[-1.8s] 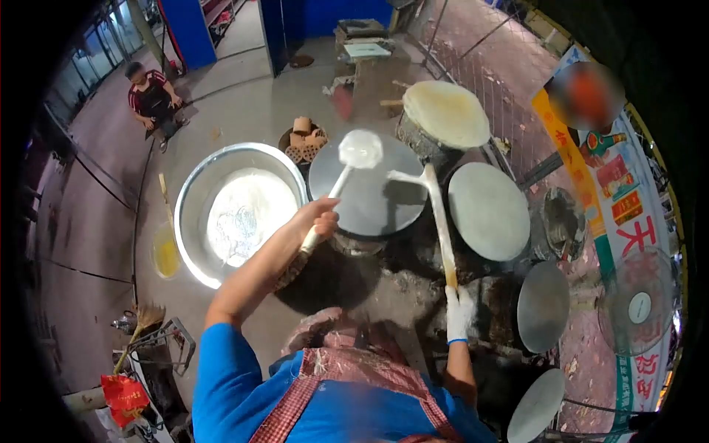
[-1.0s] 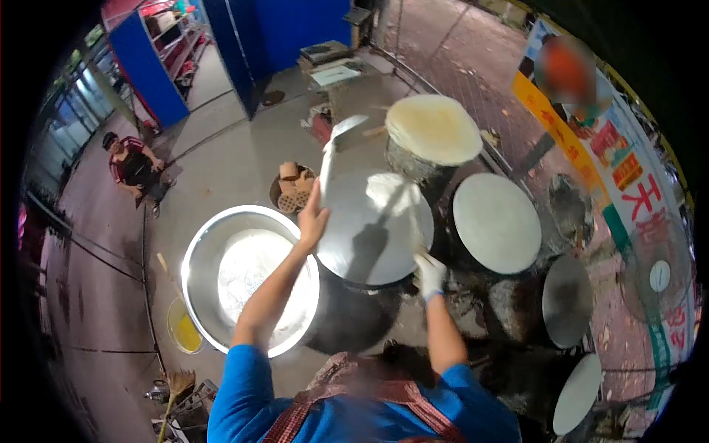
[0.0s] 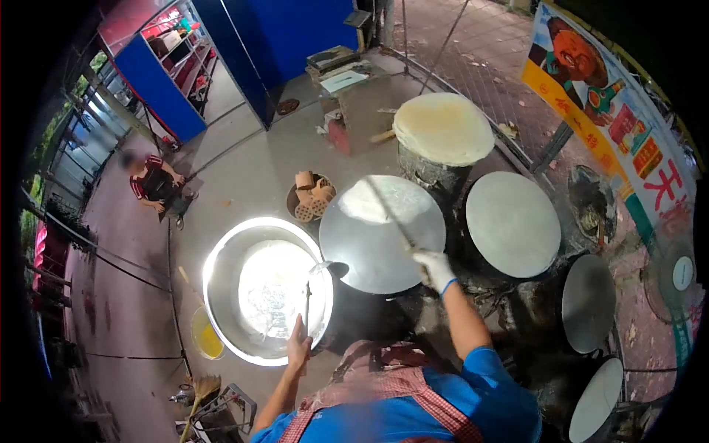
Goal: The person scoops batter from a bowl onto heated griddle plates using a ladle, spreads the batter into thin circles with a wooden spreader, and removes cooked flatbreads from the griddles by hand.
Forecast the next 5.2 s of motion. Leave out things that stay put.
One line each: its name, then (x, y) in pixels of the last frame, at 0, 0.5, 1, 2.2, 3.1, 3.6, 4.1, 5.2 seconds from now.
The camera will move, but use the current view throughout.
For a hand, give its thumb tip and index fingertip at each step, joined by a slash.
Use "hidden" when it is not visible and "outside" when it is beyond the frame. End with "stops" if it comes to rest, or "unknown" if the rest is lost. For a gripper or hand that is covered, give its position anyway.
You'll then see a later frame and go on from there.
metal ladle with white handle: (308, 291) (296, 347) (296, 356) (293, 385) (250, 390) (260, 402) (291, 386) (290, 373)
long wooden batter spreader: (391, 216) (382, 233) (398, 195) (395, 243) (364, 305) (408, 289) (377, 298) (413, 260)
left hand: (306, 338)/(296, 315) (317, 376)/(298, 361) (324, 386)/(304, 372) (326, 410)/(304, 402) (267, 423)/(255, 403) (273, 433)/(270, 422) (291, 412)/(290, 421) (295, 396)/(292, 402)
right hand: (421, 256)/(420, 259) (427, 251)/(430, 257) (429, 228)/(430, 233) (433, 233)/(431, 237) (380, 344)/(389, 339) (410, 326)/(415, 321) (410, 321)/(415, 315) (424, 304)/(422, 305)

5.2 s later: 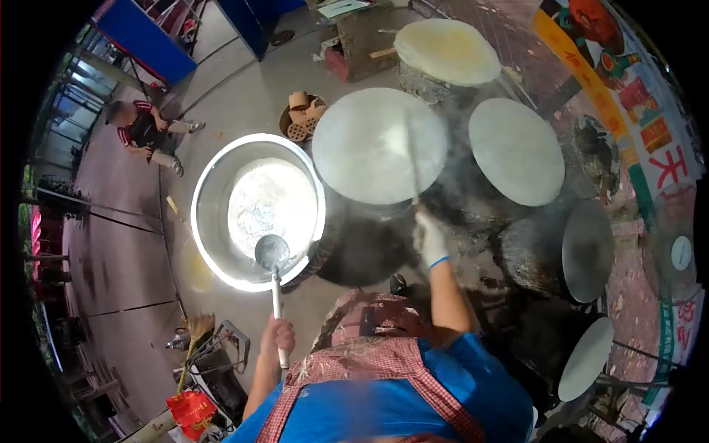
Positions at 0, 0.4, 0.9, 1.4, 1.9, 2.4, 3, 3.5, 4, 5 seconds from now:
metal ladle with white handle: (276, 291) (280, 265) (332, 189) (295, 258) (255, 264) (262, 254) (196, 246) (45, 261) (202, 243) (608, 249)
long wooden batter spreader: (413, 166) (415, 146) (435, 176) (331, 191) (273, 243) (284, 249) (269, 232) (134, 119) (314, 247) (608, 293)
left hand: (281, 318)/(278, 325) (280, 294)/(277, 303) (348, 209)/(344, 204) (299, 279)/(302, 276) (263, 263)/(263, 263) (269, 261)/(268, 259) (199, 256)/(202, 260) (70, 297)/(68, 265) (208, 303)/(210, 275) (592, 256)/(600, 246)
right hand: (424, 215)/(421, 216) (439, 184)/(444, 182) (445, 223)/(451, 216) (385, 242)/(390, 222) (293, 245)/(302, 240) (312, 251)/(317, 244) (297, 263)/(305, 250) (218, 193)/(221, 176) (361, 316)/(370, 299) (584, 333)/(586, 330)

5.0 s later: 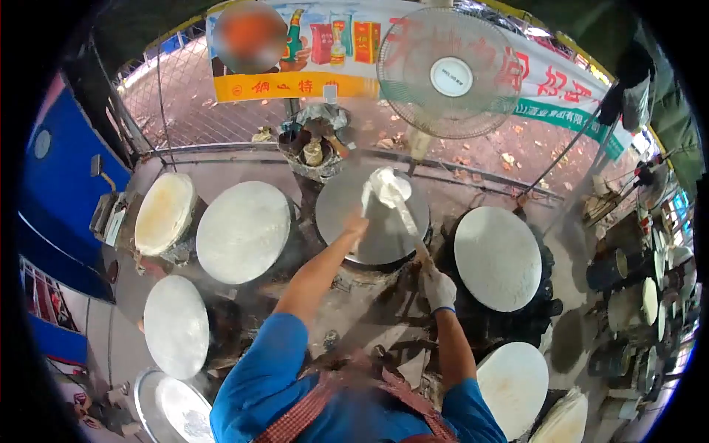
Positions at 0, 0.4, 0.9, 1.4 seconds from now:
metal ladle with white handle: (368, 195) (346, 152) (300, 250) (305, 250)
long wooden batter spreader: (409, 221) (416, 216) (371, 199) (413, 197)
left hand: (361, 220)/(359, 203) (341, 189)/(336, 164) (286, 293)/(285, 268) (292, 293)/(290, 268)
right hand: (430, 275)/(432, 268) (417, 252)/(420, 251) (381, 240)/(385, 238) (411, 233)/(409, 232)

